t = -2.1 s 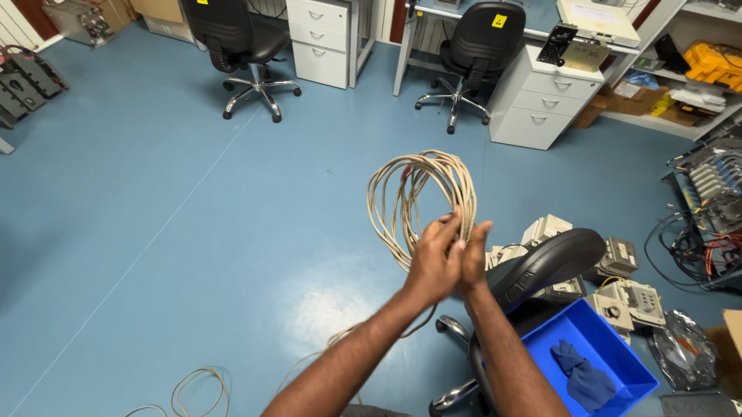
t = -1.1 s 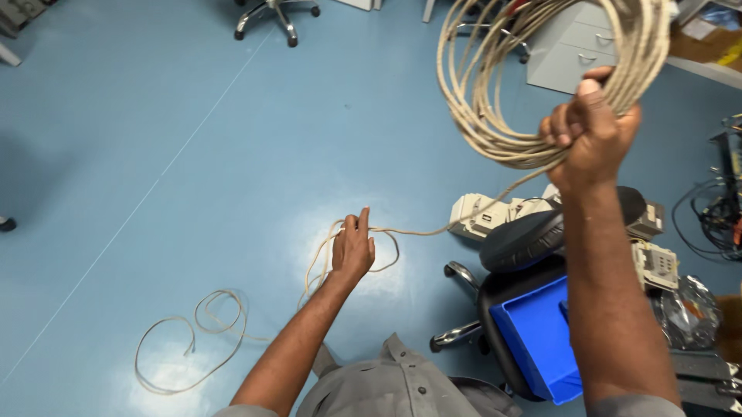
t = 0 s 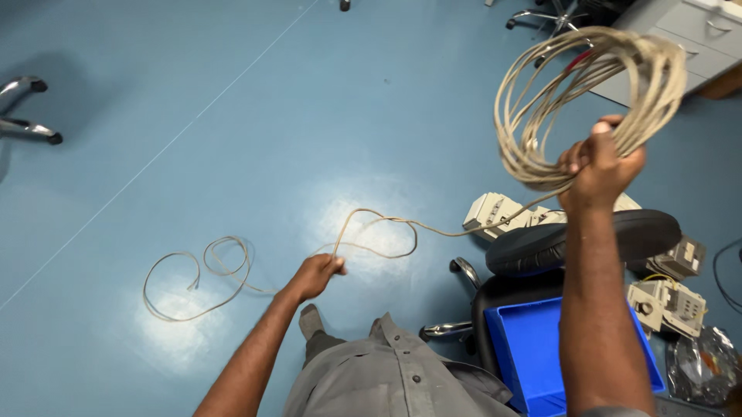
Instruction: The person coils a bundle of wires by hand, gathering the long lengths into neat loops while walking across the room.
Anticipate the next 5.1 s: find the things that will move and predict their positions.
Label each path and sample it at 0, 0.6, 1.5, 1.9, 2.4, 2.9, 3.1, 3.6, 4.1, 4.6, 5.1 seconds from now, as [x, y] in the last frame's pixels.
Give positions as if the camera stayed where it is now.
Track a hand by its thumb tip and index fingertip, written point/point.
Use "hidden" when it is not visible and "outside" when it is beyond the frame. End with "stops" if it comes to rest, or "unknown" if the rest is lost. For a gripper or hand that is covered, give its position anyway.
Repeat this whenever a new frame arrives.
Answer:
coil of beige cable: [586, 108] [487, 140] outside [553, 83] [612, 115] [510, 129] [463, 158] [446, 169] [450, 166] [438, 170] [507, 127]
left hand: [343, 263]/[344, 272] [256, 249]/[243, 246] [323, 308]/[319, 308] [307, 108]/[326, 121] [303, 132]/[302, 126] [349, 121]/[341, 129] [372, 70]/[368, 81] [451, 102]/[469, 97] [456, 207]/[482, 185] [445, 229]/[451, 211] [389, 250]/[394, 259]
right hand: [597, 127]/[605, 124] [497, 157]/[503, 151] [557, 15]/[567, 5] [564, 135]/[573, 113] [614, 150]/[627, 137] [529, 174]/[536, 155] [485, 193]/[489, 179] [445, 200]/[450, 196] [456, 204]/[463, 195] [494, 214]/[462, 195] [522, 155]/[529, 145]

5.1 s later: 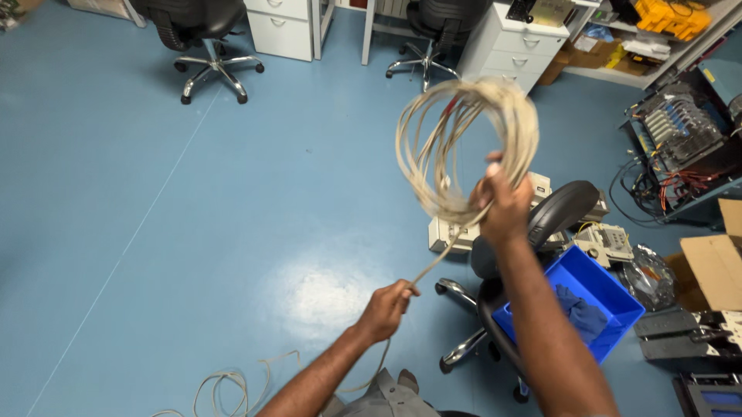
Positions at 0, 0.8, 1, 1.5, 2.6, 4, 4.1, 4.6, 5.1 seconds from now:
coil of beige cable: [467, 151] [505, 92] [484, 126] [536, 108] [434, 167] [547, 32] [545, 35] [507, 119] [544, 108]
left hand: [410, 289]/[416, 295] [324, 293]/[327, 301] [281, 201]/[305, 210] [263, 223]/[262, 221] [442, 196]/[447, 166] [376, 347]/[393, 350] [378, 325]/[392, 324] [321, 163]/[314, 172] [344, 187]/[325, 184]
right hand: [493, 167]/[492, 158] [589, 111]/[568, 97] [562, 148]/[539, 127] [548, 124]/[549, 110] [446, 200]/[444, 190] [641, 41]/[610, 31] [640, 42]/[608, 31] [595, 141]/[563, 123] [586, 117]/[567, 105]

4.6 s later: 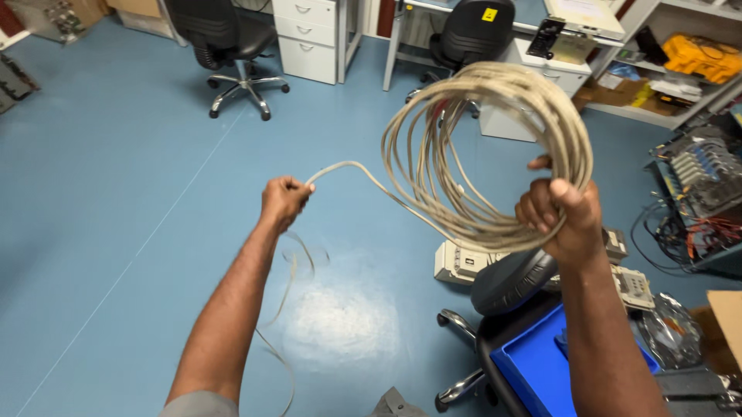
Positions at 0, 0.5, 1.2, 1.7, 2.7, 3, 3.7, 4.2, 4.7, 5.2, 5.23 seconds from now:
coil of beige cable: [487, 158] [515, 150] [631, 74] [520, 151] [468, 218] [473, 222] [442, 223] [383, 201] [359, 184] [373, 192] [375, 191]
left hand: [314, 187]/[305, 195] [317, 212]/[299, 207] [359, 315]/[363, 317] [339, 234]/[331, 237] [465, 206]/[462, 199] [484, 269]/[483, 243] [480, 293]/[487, 268] [418, 262]/[423, 241] [339, 223]/[297, 208] [341, 172]/[349, 169] [341, 170]/[346, 168]
right hand: [558, 186]/[532, 165] [561, 161]/[546, 147] [708, 112]/[680, 101] [643, 200]/[594, 169] [468, 251]/[467, 243] [497, 244]/[482, 236] [485, 232]/[466, 222] [446, 203]/[397, 204] [392, 193]/[385, 187] [402, 197]/[395, 192] [408, 196]/[403, 191]

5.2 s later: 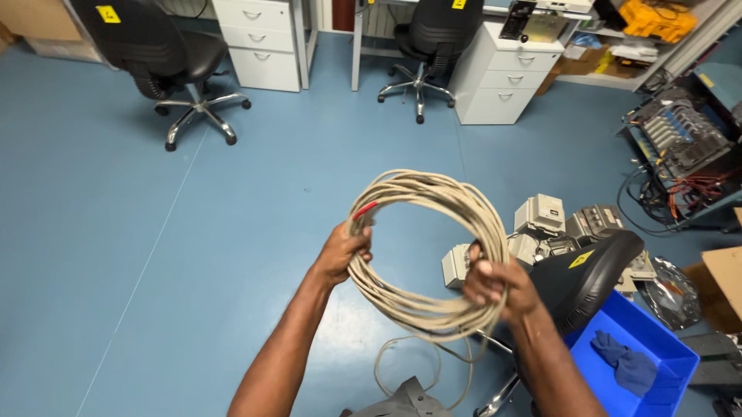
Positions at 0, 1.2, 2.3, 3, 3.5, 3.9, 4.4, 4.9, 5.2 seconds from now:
coil of beige cable: [428, 255] [419, 238] [366, 163] [239, 103] [338, 185] [359, 202] [330, 190] [275, 176] [238, 124]
left hand: [375, 231]/[377, 224] [368, 206]/[315, 180] [351, 168]/[345, 166] [231, 110]/[233, 103] [329, 206]/[324, 200] [361, 193]/[356, 204] [322, 179]/[330, 190] [221, 135]/[249, 146] [139, 69]/[187, 84]
right hand: [479, 263]/[471, 256] [451, 259]/[450, 252] [343, 310]/[338, 278] [457, 247]/[448, 263] [457, 53]/[458, 59] [398, 147]/[373, 120] [359, 248]/[349, 211] [387, 324]/[387, 332] [415, 381]/[415, 384]

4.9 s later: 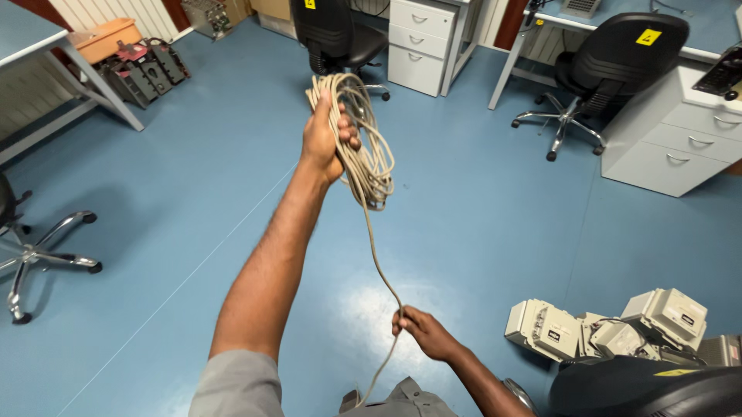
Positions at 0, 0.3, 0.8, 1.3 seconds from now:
coil of beige cable: [354, 141] [340, 88] [352, 100] [381, 188]
left hand: [322, 91]/[340, 108] [281, 22]/[309, 42] [306, 35]/[333, 65] [364, 166]/[373, 185]
right hand: [398, 319]/[395, 327] [403, 391]/[403, 394] [456, 268]/[462, 274] [527, 108]/[529, 112]

